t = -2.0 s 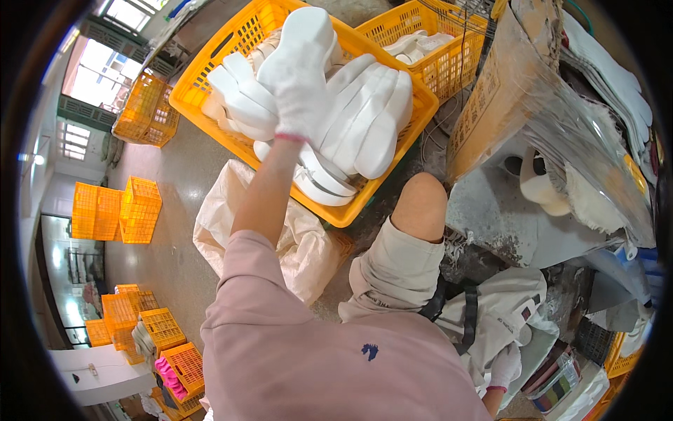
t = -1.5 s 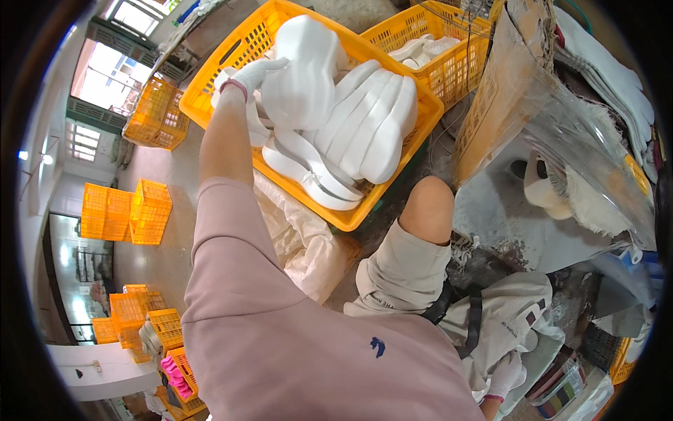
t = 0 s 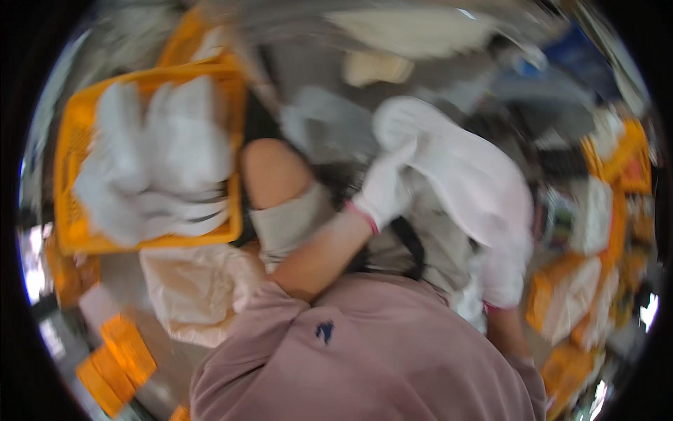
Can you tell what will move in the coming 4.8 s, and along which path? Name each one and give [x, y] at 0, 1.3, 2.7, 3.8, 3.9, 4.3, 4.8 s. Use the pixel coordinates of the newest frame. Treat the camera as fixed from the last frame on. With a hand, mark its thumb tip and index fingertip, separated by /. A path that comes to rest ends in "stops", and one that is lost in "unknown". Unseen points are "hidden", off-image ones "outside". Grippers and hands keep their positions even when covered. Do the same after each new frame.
white shoe sole: [463, 174] [398, 126] [394, 150] [395, 152] [397, 145] [390, 126] [395, 145]
left hand: [409, 141]/[425, 136] [395, 125]/[386, 116] [360, 93]/[406, 101] [371, 83]/[399, 86] [370, 86]/[396, 89] [362, 82]/[390, 85] [354, 93]/[384, 93]
right hand: [479, 225]/[492, 204] [441, 88]/[445, 88] [409, 203]/[401, 165] [376, 139]/[381, 134] [376, 133]/[378, 133] [378, 158]/[399, 135] [360, 123]/[371, 107]

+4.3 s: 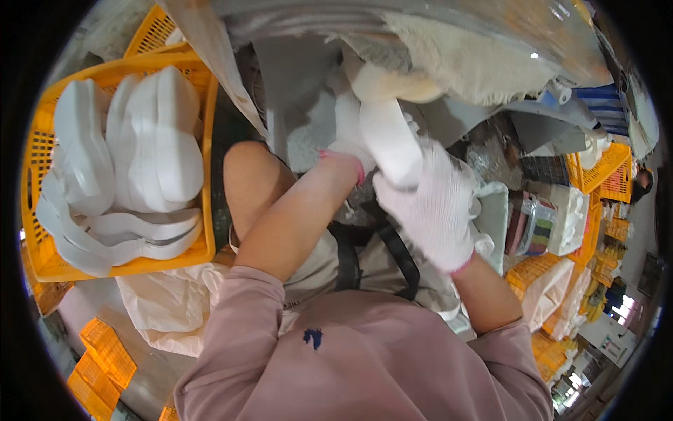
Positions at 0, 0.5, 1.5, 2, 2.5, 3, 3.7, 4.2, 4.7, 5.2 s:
white shoe sole: [389, 137] [393, 159] [474, 188] hidden hidden hidden hidden hidden hidden hidden
white shoe sole: hidden hidden [69, 179] [81, 162] [165, 253] [382, 208] [482, 134] [412, 119] [491, 148] [410, 120]
white shoe sole: hidden hidden [80, 154] [100, 128] [143, 102] [183, 91] hidden hidden hidden hidden
left hand: [358, 79]/[389, 85] [346, 91]/[381, 93] [359, 175]/[365, 182] [85, 145]/[71, 140] [155, 259]/[147, 230] [339, 210]/[346, 188] [432, 82]/[446, 78] [371, 120]/[334, 100] [452, 104]/[449, 108] [371, 108]/[352, 111]
right hand: [378, 181]/[404, 153] [360, 136]/[373, 115] [473, 241]/[477, 222] [460, 229]/[462, 220] [169, 166]/[188, 115] [453, 232]/[454, 202] [481, 174]/[505, 135] [459, 98]/[458, 98] [495, 167]/[516, 142] [447, 86]/[451, 82]

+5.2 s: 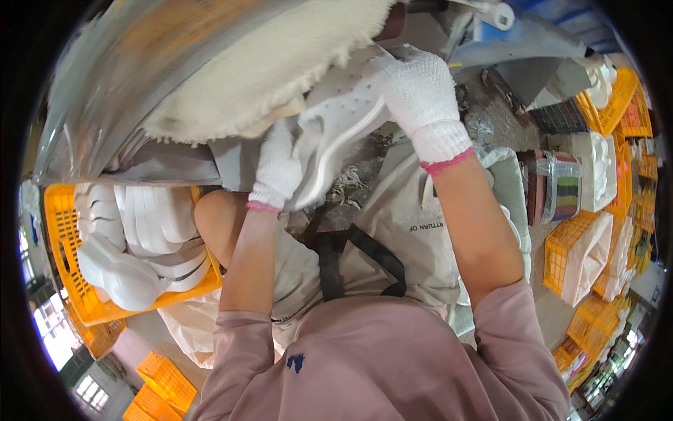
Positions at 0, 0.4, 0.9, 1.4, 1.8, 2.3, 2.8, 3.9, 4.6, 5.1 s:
white shoe sole: [339, 121] [395, 121] [308, 131] [335, 180] [319, 175] [336, 184] [309, 151] [337, 159] hidden hidden
white shoe sole: [118, 274] [118, 274] [118, 274] [118, 274] [118, 274] [118, 274] [118, 274] [118, 274] [122, 273] [86, 272]
left hand: [310, 120]/[305, 125] [389, 80]/[388, 77] [294, 98]/[317, 91] [310, 113]/[343, 113] [321, 105]/[336, 97] [307, 137]/[347, 135] [277, 111]/[303, 105] [283, 108]/[313, 100] [101, 235]/[86, 244] [88, 245]/[68, 244]
right hand: [365, 70]/[376, 62] [414, 157]/[397, 126] [330, 174]/[326, 148] [312, 197]/[319, 169] [298, 184]/[296, 147] [325, 264]/[344, 227] [302, 180]/[317, 139] [356, 178]/[363, 147] [495, 238]/[507, 219] [444, 201]/[445, 181]

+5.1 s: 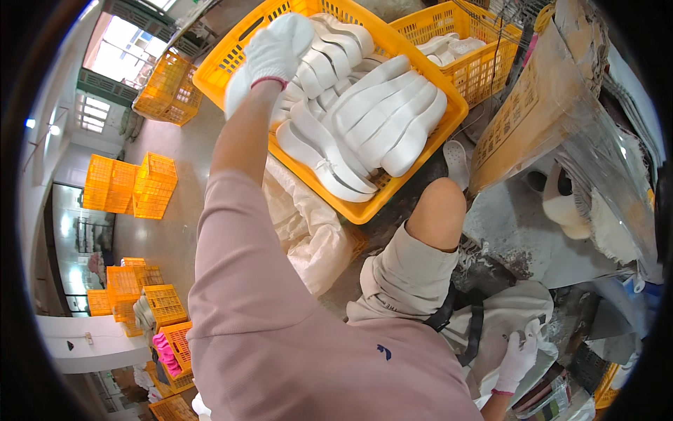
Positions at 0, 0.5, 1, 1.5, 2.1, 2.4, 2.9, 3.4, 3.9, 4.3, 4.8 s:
white shoe sole: [244, 93] [441, 239] [466, 311] [536, 362] [566, 327] [578, 287] [558, 241] [573, 292] [550, 240] [567, 275] [544, 238]
white shoe sole: [268, 61] [422, 212] [302, 122] [326, 111] stops
left hand: [299, 54]/[284, 27] [419, 238]/[380, 149] [307, 81]/[297, 64] [537, 298]/[534, 300] [576, 276]/[582, 273] [576, 233]/[581, 234] [535, 223]/[519, 202] [575, 253]/[569, 260] [531, 226]/[520, 210] [570, 252]/[574, 241] [543, 203]/[552, 216]
right hand: [518, 339]/[529, 330] [432, 256]/[435, 225] [466, 303]/[474, 267] [542, 333]/[535, 313] [537, 372]/[561, 374] [568, 317]/[584, 309] [582, 262]/[584, 258] [569, 295]/[588, 276] [582, 241]/[585, 244] [551, 294]/[574, 272] [529, 272]/[542, 258]

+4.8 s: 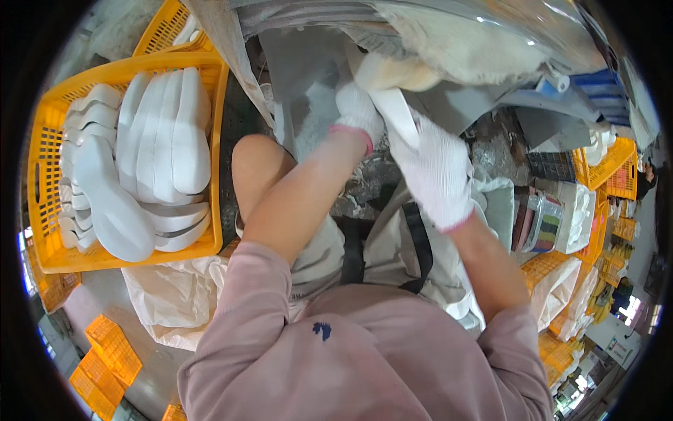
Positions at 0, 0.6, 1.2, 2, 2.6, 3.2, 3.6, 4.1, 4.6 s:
white shoe sole: [392, 111] [408, 172] [396, 148] [400, 158] [427, 195] [418, 160] hidden hidden hidden
white shoe sole: [111, 200] [111, 200] [111, 200] [111, 200] [111, 200] [111, 200] [110, 204] [365, 182] [489, 159]
left hand: [365, 77]/[388, 80] [368, 80]/[399, 87] [362, 85]/[391, 81] [381, 83]/[394, 83] [384, 97]/[413, 102] [362, 121]/[370, 116] [107, 163]/[68, 177] [351, 225]/[338, 173] [450, 100]/[456, 94]
right hand: [402, 160]/[405, 134] [380, 178]/[389, 141] [381, 201]/[403, 164] [396, 140]/[388, 129] [436, 238]/[460, 200] [432, 197]/[449, 152] [483, 208]/[493, 192] [457, 223]/[445, 206] [498, 219]/[526, 193]

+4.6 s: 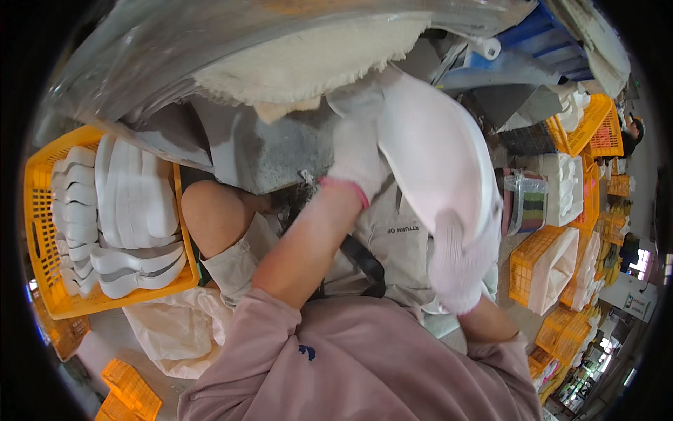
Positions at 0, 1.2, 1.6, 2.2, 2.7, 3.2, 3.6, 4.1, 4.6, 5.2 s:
white shoe sole: [431, 153] [372, 113] [347, 102] [367, 95] [315, 134] [344, 168] [337, 180] [341, 160] [319, 126] [330, 145]
left hand: [375, 102]/[384, 95] [353, 116]/[352, 106] [312, 105]/[288, 114] [363, 101]/[357, 93] [294, 102]/[317, 101] [296, 104]/[322, 103] [290, 99]/[321, 93] [301, 109]/[334, 98] [264, 110]/[297, 91] [296, 94]/[321, 87]
right hand: [437, 217]/[468, 182] [374, 151]/[414, 104] [382, 89]/[391, 84] [385, 177]/[381, 145] [325, 182]/[321, 167] [303, 154]/[308, 145] [303, 169]/[307, 156] [317, 217]/[333, 182] [290, 138]/[316, 122] [310, 204]/[311, 163]

